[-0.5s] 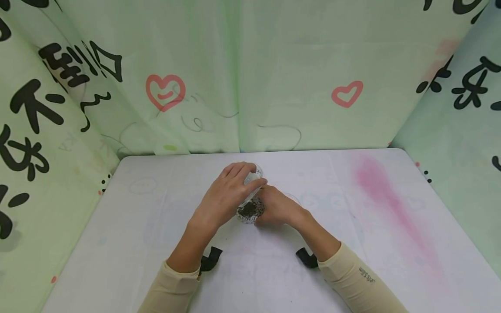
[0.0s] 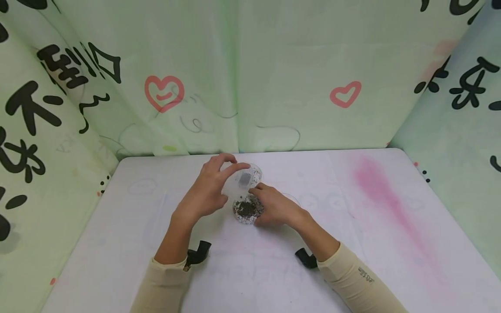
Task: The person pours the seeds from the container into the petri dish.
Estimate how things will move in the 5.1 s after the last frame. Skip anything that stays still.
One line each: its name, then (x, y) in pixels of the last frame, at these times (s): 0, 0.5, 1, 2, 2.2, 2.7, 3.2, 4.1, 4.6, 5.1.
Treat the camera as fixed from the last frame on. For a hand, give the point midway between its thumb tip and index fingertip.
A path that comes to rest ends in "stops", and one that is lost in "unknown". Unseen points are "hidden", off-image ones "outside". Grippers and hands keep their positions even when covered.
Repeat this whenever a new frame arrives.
clear plastic container: (236, 180) (221, 173) (206, 173) (202, 180) stops
left hand: (240, 179) (230, 172) (212, 168) (205, 174) (204, 172) (215, 164) (241, 175) (259, 206) stops
right hand: (259, 205) (258, 205) (259, 205) (259, 205) (258, 205) (262, 197) (277, 187) (282, 209) stops

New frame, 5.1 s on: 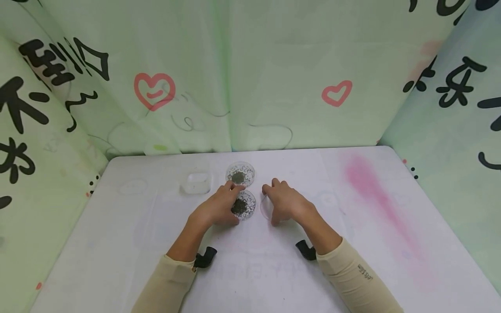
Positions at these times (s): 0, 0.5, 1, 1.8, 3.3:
clear round petri dish lid: (275, 206) (272, 204) (266, 198) (250, 193) (240, 200)
left hand: (249, 203) (249, 200) (250, 191) (250, 193) (243, 200)
right hand: (275, 208) (273, 202) (267, 196) (252, 190) (250, 200)

